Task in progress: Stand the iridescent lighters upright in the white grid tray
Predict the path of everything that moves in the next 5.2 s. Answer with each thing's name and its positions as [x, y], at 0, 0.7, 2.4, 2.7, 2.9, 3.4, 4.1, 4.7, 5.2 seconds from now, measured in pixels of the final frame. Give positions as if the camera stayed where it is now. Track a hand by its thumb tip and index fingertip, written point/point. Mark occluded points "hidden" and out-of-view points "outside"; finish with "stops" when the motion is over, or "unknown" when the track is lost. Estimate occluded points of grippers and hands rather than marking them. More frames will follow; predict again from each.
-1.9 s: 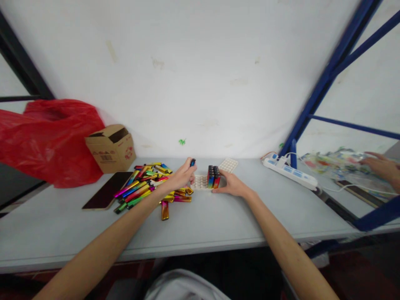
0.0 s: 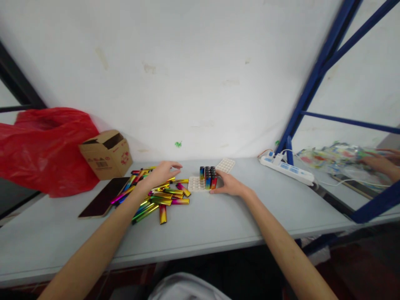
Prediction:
red and gold iridescent lighter: hidden [173, 171] [182, 174] [181, 173] [181, 174] [190, 173] [201, 174] stops
left hand: [182, 172]/[183, 170] [176, 165]/[171, 166] [191, 171]/[183, 183] [189, 173]/[183, 183] [189, 171]/[184, 184] [194, 172]/[192, 176] [201, 174]/[203, 172] [202, 176]/[206, 166] [171, 178]/[170, 178]

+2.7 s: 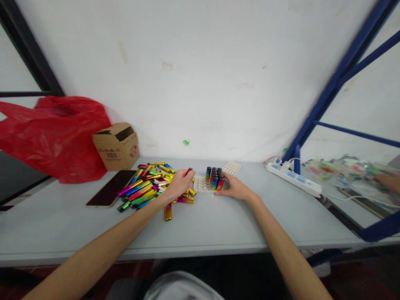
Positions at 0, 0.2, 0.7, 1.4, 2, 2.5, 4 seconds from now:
red and gold iridescent lighter: [188, 172] [188, 173] [197, 172] [208, 174] stops
left hand: [196, 172]/[190, 181] [197, 170]/[191, 182] [201, 172]/[199, 176] [208, 174]/[210, 173] [209, 176]/[213, 166] [178, 176]/[176, 175] [198, 176]/[200, 169]

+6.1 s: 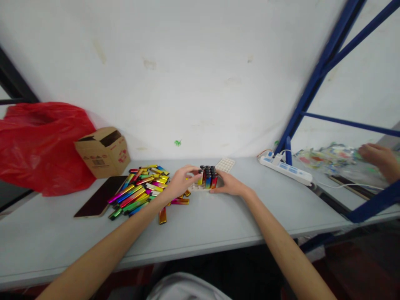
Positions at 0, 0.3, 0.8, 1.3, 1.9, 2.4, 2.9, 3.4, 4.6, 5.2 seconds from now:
gold iridescent lighter: hidden hidden hidden hidden [177, 163] [186, 170] [188, 174] [189, 176] [202, 180] [202, 180]
left hand: [202, 175]/[203, 173] [202, 176]/[205, 174] [192, 172]/[190, 168] [157, 173]/[159, 175] [174, 162]/[173, 164] [195, 166]/[192, 175] [194, 172]/[189, 180] [197, 174]/[192, 176] [203, 181]/[202, 176] [164, 165]/[163, 163]

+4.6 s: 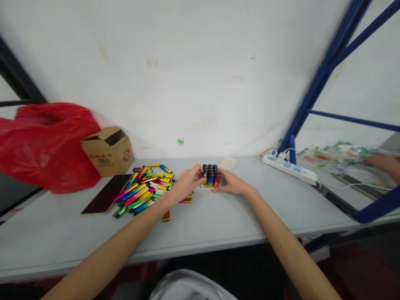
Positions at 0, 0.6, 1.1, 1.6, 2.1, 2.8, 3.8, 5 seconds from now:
red and gold iridescent lighter: hidden hidden hidden [169, 160] [186, 169] [184, 173] [184, 175] [189, 172]
left hand: [206, 179]/[205, 174] [167, 164]/[165, 161] [150, 171]/[151, 171] [168, 157]/[162, 158] [191, 172]/[191, 169] [184, 163]/[190, 174] [185, 170]/[186, 177] [197, 172]/[195, 174]

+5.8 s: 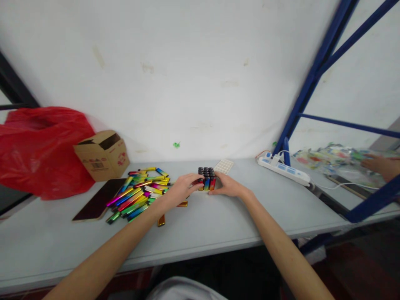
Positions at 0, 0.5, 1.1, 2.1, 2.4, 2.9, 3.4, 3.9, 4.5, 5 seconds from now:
green and gold iridescent lighter: hidden hidden hidden hidden [158, 172] [180, 172] [180, 175] [176, 176] [180, 174] [191, 174]
left hand: [204, 187]/[206, 181] [203, 186]/[207, 180] [201, 185]/[203, 172] [161, 181]/[166, 175] [161, 176]/[163, 173] [181, 169]/[175, 172] [187, 173]/[187, 174] [178, 170]/[179, 179] [184, 172]/[185, 173] [192, 174]/[192, 171]

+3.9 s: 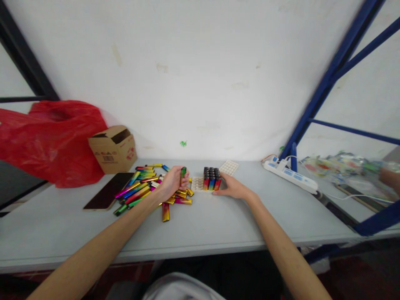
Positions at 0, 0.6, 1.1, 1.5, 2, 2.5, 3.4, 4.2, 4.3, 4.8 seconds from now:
green and gold iridescent lighter: [183, 173] [188, 172] [198, 172] [200, 172] stops
silver and gold iridescent lighter: hidden hidden hidden hidden hidden [176, 177] [185, 170] [187, 173] [187, 173] [197, 171]
left hand: [185, 167]/[185, 177] [191, 170]/[191, 171] [198, 173]/[198, 169] [200, 173]/[202, 168] [201, 175]/[202, 173] [182, 181]/[182, 178] [189, 165]/[189, 166] [188, 169]/[188, 176] [188, 167]/[191, 174] [199, 171]/[200, 170]

